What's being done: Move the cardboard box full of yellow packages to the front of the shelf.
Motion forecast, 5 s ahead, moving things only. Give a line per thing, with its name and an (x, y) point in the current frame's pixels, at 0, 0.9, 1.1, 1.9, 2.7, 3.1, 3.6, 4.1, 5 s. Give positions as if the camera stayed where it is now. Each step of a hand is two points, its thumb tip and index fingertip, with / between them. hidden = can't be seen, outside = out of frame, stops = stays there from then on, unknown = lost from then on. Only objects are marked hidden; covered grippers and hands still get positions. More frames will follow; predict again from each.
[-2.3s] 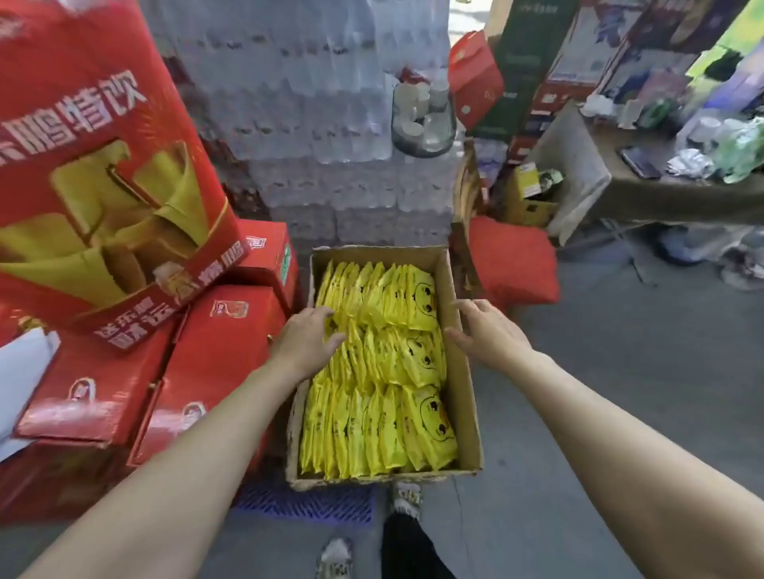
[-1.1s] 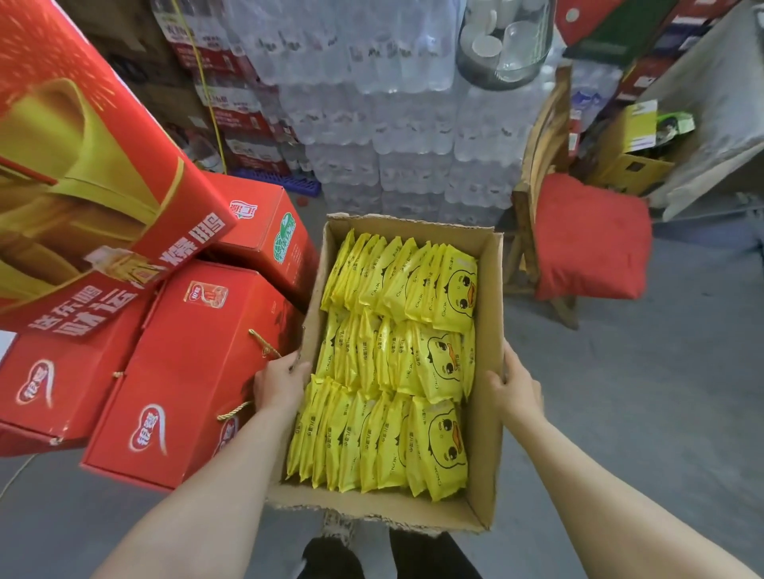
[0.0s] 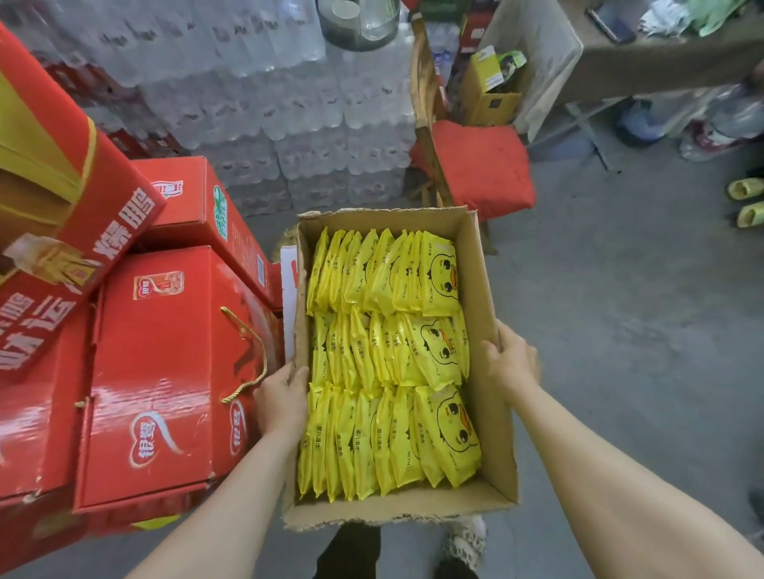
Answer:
open cardboard box of yellow packages: (395, 364) outside outside outside hidden hidden hidden hidden hidden
left hand: (305, 368)/(293, 362) (648, 578)/(648, 563) outside outside unknown
right hand: (489, 340)/(486, 316) outside outside unknown

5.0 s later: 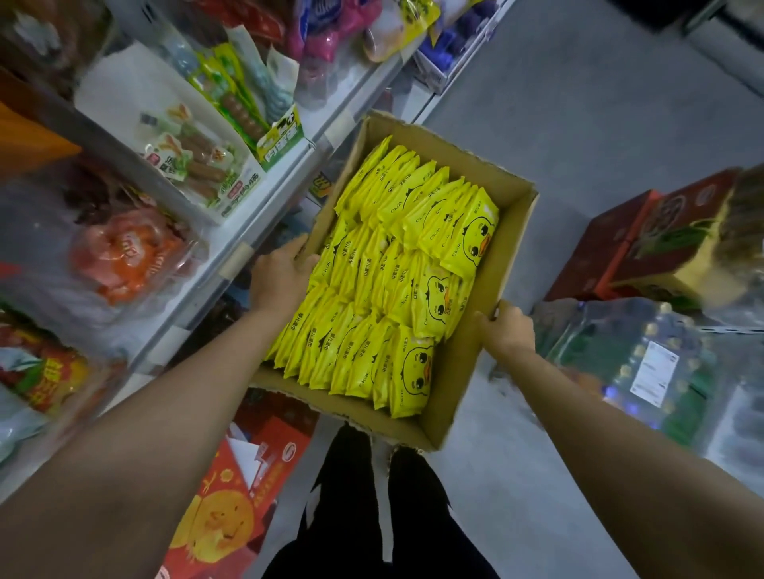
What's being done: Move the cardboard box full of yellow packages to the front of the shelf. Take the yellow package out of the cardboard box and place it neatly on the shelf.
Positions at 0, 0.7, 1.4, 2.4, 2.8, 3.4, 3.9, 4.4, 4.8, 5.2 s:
yellow duck package: hidden hidden (392, 377) (403, 357) (399, 340) outside outside outside outside outside
yellow duck package: hidden hidden hidden (414, 261) (448, 236) outside outside hidden hidden hidden
left hand: (317, 257)/(305, 236) (367, 337)/(351, 330) (368, 372)/(347, 365) (410, 371)/(396, 371) (383, 329)/(368, 333) (508, 2)/outside outside outside outside unknown
right hand: (479, 313)/(486, 319) (423, 322)/(417, 301) (416, 361)/(405, 355) (432, 246)/(427, 246) (456, 199)/(454, 207) outside outside unknown

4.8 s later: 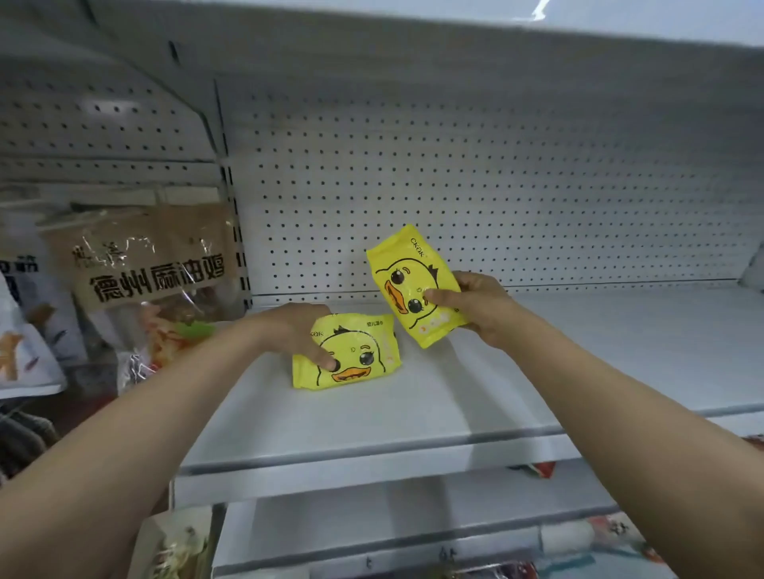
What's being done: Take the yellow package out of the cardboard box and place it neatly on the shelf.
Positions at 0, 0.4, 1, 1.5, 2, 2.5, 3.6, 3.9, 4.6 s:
yellow duck package: (347, 351) (323, 321) (303, 292) (302, 287) (300, 284) (279, 266) hidden hidden hidden
yellow duck package: (415, 285) (392, 278) (395, 273) (406, 271) (387, 262) (296, 302) (301, 292) (299, 301) (299, 301)
left hand: (336, 367)/(336, 334) (313, 339)/(313, 301) (288, 306)/(281, 268) (287, 301)/(271, 262) (286, 279)/(270, 246) (279, 289)/(268, 259) (282, 300)/(265, 256) (279, 339)/(245, 292) unknown
right hand: (425, 298)/(427, 286) (399, 283)/(403, 271) (401, 278)/(403, 266) (414, 275)/(416, 262) (396, 267)/(400, 253) (300, 300)/(303, 278) (308, 291)/(312, 259) (316, 322)/(306, 274) outside

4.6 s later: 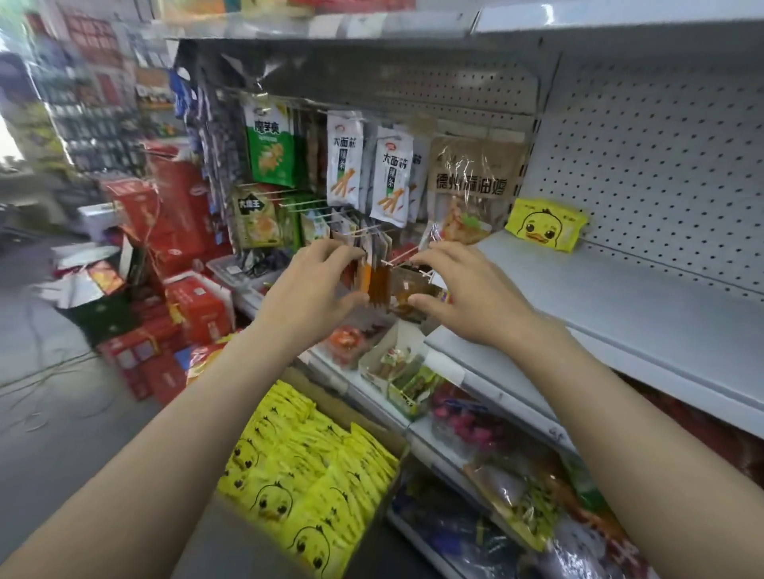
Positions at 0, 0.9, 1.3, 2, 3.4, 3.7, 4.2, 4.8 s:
yellow duck package: hidden hidden hidden (246, 438) (354, 412) (451, 396) (553, 293) (531, 238)
yellow duck package: hidden hidden hidden hidden (421, 386) (548, 344) (680, 270) (653, 228)
left hand: (367, 295)/(360, 249) (267, 321)/(274, 303) (261, 400)/(269, 392) (248, 443)/(254, 428) (353, 401)/(352, 405) (447, 408)/(448, 394) (545, 301)/(543, 290) (526, 242)/(539, 221)
right hand: (409, 295)/(413, 255) (282, 321)/(298, 310) (276, 408)/(289, 403) (262, 429)/(271, 432) (419, 400)/(424, 394) (551, 366)/(555, 358) (685, 287)/(686, 282) (656, 234)/(659, 231)

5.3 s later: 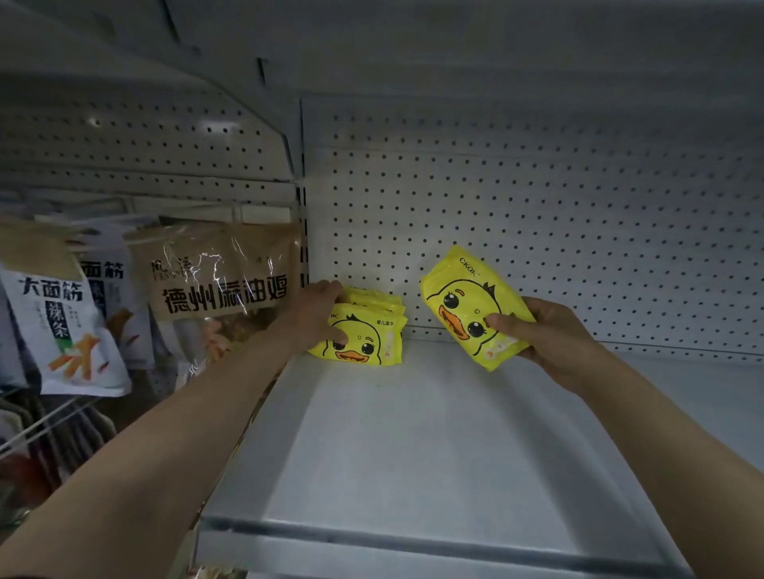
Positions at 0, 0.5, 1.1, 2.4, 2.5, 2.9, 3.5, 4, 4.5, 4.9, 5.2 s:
yellow duck package: (359, 334) (359, 335) (345, 315) hidden hidden hidden hidden hidden hidden hidden hidden
yellow duck package: (477, 308) (454, 305) (349, 347) (352, 327) stops
left hand: (349, 347)/(343, 305) (344, 342)/(327, 305) (311, 319)/(298, 305) (278, 498)/(238, 416) outside/(174, 512) unknown
right hand: (490, 321)/(487, 311) (463, 316)/(465, 301) (359, 346)/(369, 315) (369, 481)/(362, 384) outside/(350, 457) unknown

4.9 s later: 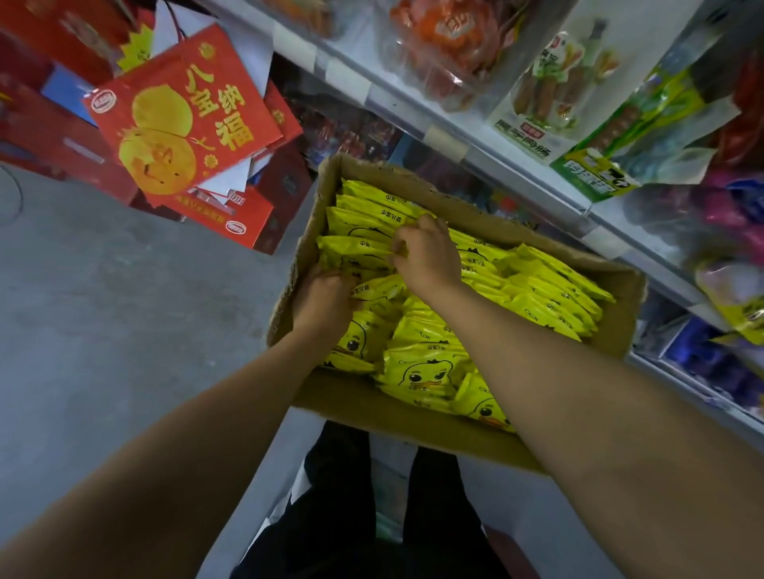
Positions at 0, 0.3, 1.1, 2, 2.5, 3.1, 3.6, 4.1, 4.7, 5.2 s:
yellow duck package: (372, 293) (371, 318) outside hidden hidden hidden hidden hidden hidden hidden
yellow duck package: (358, 252) (375, 251) outside hidden hidden hidden hidden hidden hidden hidden
left hand: (359, 300)/(356, 282) (363, 308)/(352, 304) outside unknown
right hand: (390, 259)/(393, 252) (408, 247)/(417, 241) outside unknown

